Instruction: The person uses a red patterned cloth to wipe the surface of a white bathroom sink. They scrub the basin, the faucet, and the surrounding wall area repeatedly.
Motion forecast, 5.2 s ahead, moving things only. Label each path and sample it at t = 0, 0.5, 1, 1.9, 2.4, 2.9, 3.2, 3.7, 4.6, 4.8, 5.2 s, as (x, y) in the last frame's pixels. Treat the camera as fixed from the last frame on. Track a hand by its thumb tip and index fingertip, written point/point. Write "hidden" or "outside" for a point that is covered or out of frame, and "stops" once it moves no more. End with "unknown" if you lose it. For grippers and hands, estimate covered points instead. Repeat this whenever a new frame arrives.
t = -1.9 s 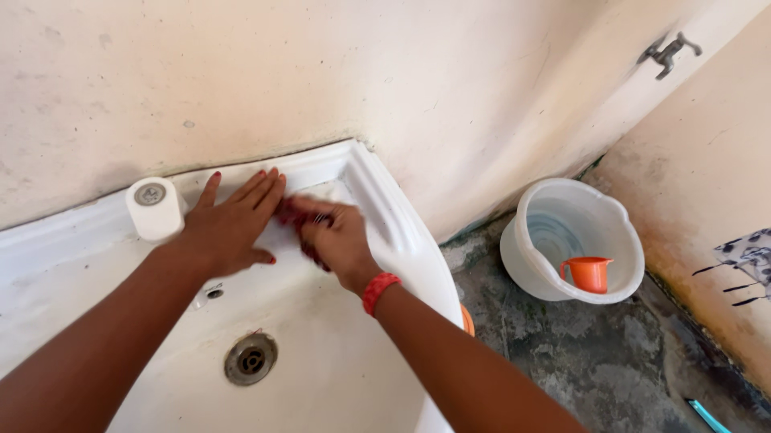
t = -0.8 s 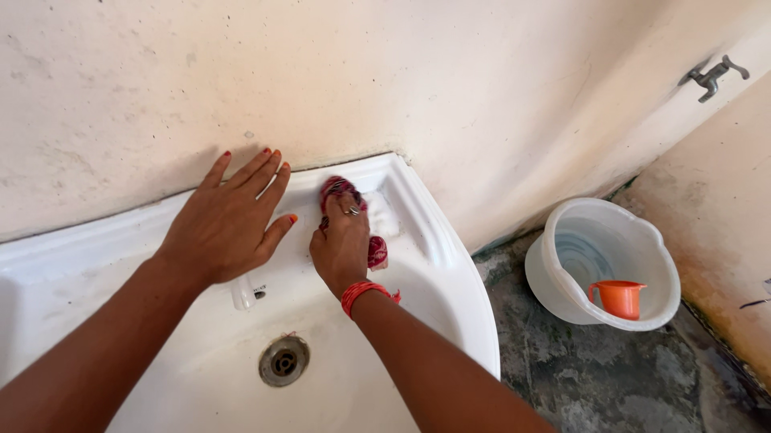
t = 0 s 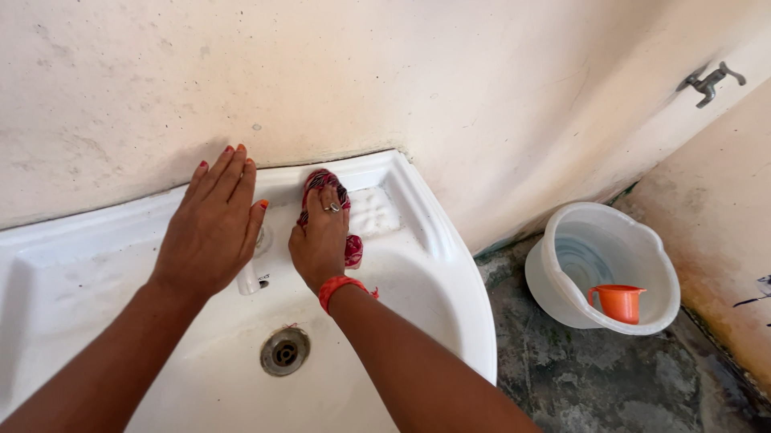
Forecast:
red patterned cloth: (325, 198) (285, 226) (307, 193) (281, 188) (291, 200) (280, 229) (279, 241) (269, 310) (176, 223) (164, 227) (154, 239)
left hand: (263, 203)/(249, 162) (261, 204)/(249, 163) (261, 201)/(253, 164) (260, 208)/(255, 160) (263, 210)/(256, 164) (251, 206)/(217, 151) (241, 251)/(196, 202) (193, 316)/(193, 262) (129, 284)/(141, 222) (126, 277)/(132, 214) (111, 277)/(135, 218)
right hand: (305, 227)/(313, 194) (298, 253)/(267, 239) (304, 233)/(293, 197) (281, 237)/(262, 206) (301, 219)/(283, 183) (294, 250)/(271, 227) (293, 266)/(271, 251) (271, 311)/(256, 298) (188, 272)/(211, 232) (191, 271)/(191, 244) (149, 261)/(161, 208)

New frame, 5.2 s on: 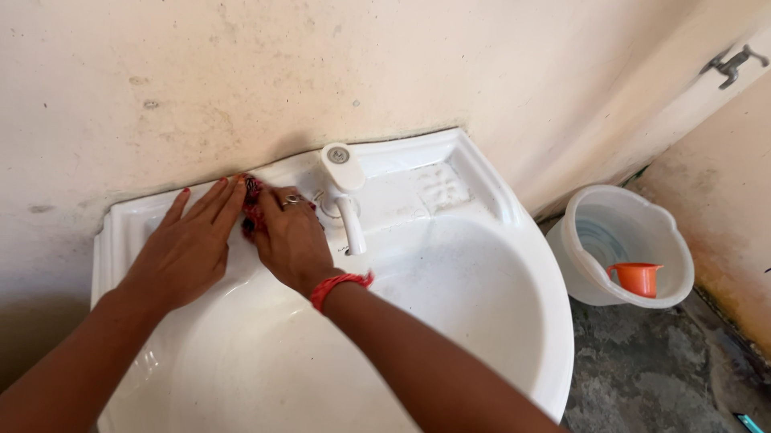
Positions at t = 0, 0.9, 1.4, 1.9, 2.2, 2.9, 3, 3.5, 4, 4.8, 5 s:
red patterned cloth: (255, 204) (238, 219) (212, 221) (221, 223) (278, 185) (256, 192) (242, 205) (249, 220) (241, 218) (272, 223) (273, 214)
left hand: (217, 239)/(239, 184) (195, 253)/(201, 206) (184, 248)/(191, 202) (184, 243)/(187, 194) (183, 245)/(183, 196) (178, 243)/(179, 197) (180, 243)/(182, 200) (172, 253)/(158, 208) (178, 255)/(174, 208) (198, 259)/(199, 211) (198, 257)/(198, 207)
right hand: (252, 225)/(260, 176) (239, 237)/(249, 203) (196, 259)/(199, 227) (221, 251)/(198, 222) (267, 211)/(265, 183) (258, 228)/(260, 185) (244, 245)/(225, 208) (268, 268)/(231, 212) (251, 249)/(234, 204) (254, 249)/(272, 189) (250, 227)/(278, 182)

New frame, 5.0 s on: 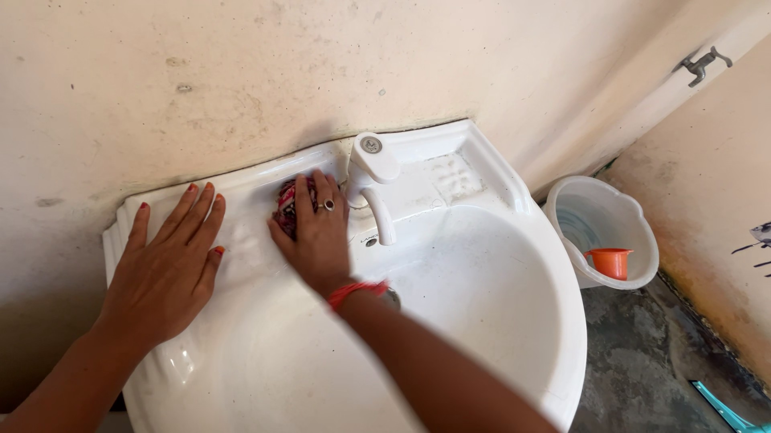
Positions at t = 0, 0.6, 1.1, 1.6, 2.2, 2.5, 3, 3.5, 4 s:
red patterned cloth: (293, 207) (301, 198) (286, 194) (253, 206) (239, 202) (211, 224) (198, 240) (195, 232) (207, 214)
left hand: (218, 251)/(217, 200) (214, 249)/(214, 197) (204, 248)/(207, 197) (180, 241)/(161, 198) (190, 252)/(160, 202) (209, 255)/(153, 196) (228, 296)/(160, 202) (236, 323)/(147, 217) (219, 350)/(140, 227)
right hand: (269, 220)/(299, 173) (284, 215)/(316, 169) (276, 210)/(290, 167) (250, 222)/(251, 186) (238, 233)/(243, 178) (221, 235)/(198, 200) (221, 260)/(180, 236) (212, 254)/(181, 215) (206, 244)/(191, 193)

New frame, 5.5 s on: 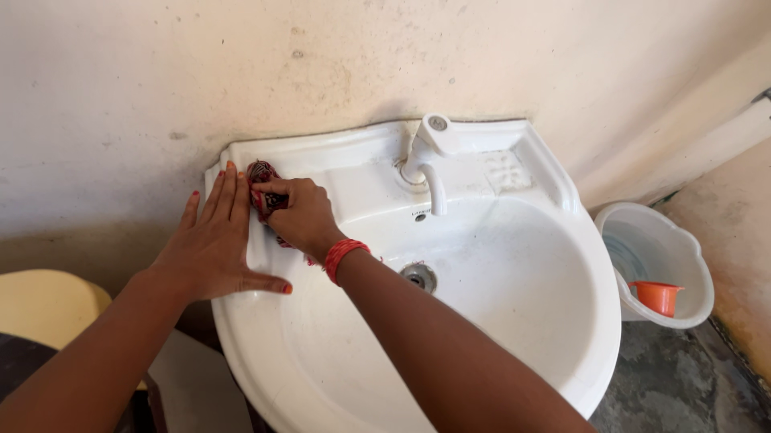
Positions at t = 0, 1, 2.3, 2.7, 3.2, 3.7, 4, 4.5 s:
red patterned cloth: (265, 192) (296, 193) (282, 187) (276, 187) (272, 161) (259, 197) (263, 200) (240, 180)
left hand: (290, 294)/(238, 176) (297, 277)/(258, 167) (305, 269)/(255, 165) (303, 274)/(239, 167) (282, 300)/(236, 178) (279, 305)/(230, 180) (271, 302)/(216, 185) (252, 291)/(189, 190)
right hand: (272, 213)/(253, 186) (335, 194)/(333, 180) (274, 186)/(294, 168) (264, 218)/(270, 169) (270, 178)/(260, 136) (272, 224)/(261, 193) (277, 204)/(252, 168) (227, 210)/(216, 190)

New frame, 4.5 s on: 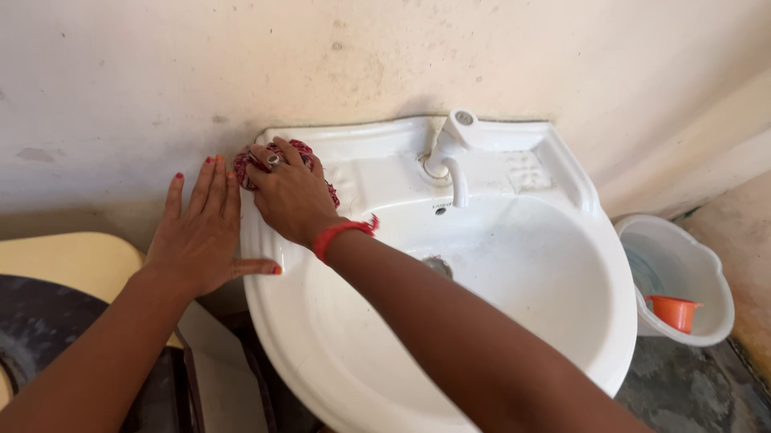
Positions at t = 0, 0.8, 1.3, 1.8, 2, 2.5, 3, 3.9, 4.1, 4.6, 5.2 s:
red patterned cloth: (275, 165) (284, 191) (288, 174) (279, 166) (279, 160) (277, 217) (279, 238) (285, 302) (292, 272) (307, 289) (326, 354)
left hand: (280, 269)/(228, 171) (252, 262)/(216, 182) (219, 233)/(223, 189) (200, 238)/(213, 194) (205, 231)/(211, 189) (205, 256)/(219, 208) (225, 270)/(231, 224) (250, 356)/(255, 301) (249, 324)/(252, 276) (259, 315)/(264, 268) (258, 312)/(258, 267)
right hand: (261, 192)/(252, 173) (270, 221)/(253, 216) (268, 205)/(252, 199) (257, 191)/(261, 196) (258, 184)/(260, 192) (268, 247)/(243, 246) (282, 227)/(285, 198) (257, 338)/(290, 277) (261, 300)/(297, 248) (288, 309)/(316, 273) (323, 348)/(327, 354)

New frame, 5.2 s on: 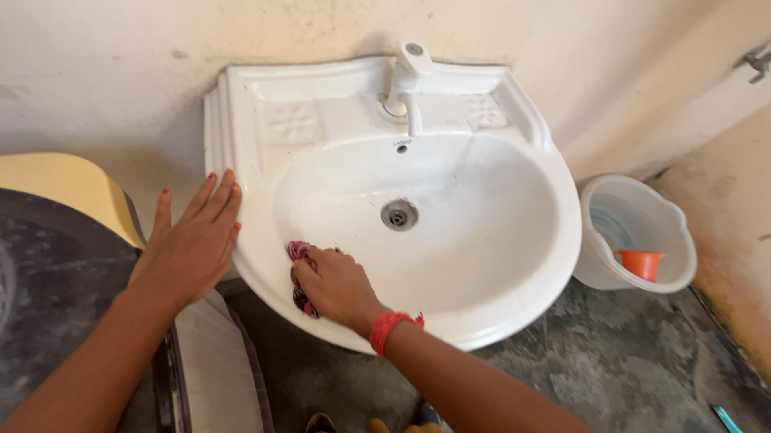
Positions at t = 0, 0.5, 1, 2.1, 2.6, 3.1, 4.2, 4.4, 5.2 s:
red patterned cloth: (302, 271) (307, 280) (257, 206) (252, 204) (254, 204) (254, 198) (331, 288) (337, 309) (507, 294)
left hand: (235, 228)/(234, 188) (243, 225)/(233, 186) (218, 223)/(231, 187) (179, 228)/(188, 186) (176, 215)/(178, 180) (183, 217)/(181, 183) (306, 334)/(300, 289) (315, 325)/(310, 278) (471, 288)/(462, 267)
right hand: (299, 262)/(305, 273) (305, 255)/(300, 260) (269, 162)/(270, 166) (206, 232)/(197, 191) (214, 252)/(203, 198) (208, 223)/(210, 173) (315, 334)/(308, 276) (335, 355)/(323, 291) (502, 336)/(490, 299)

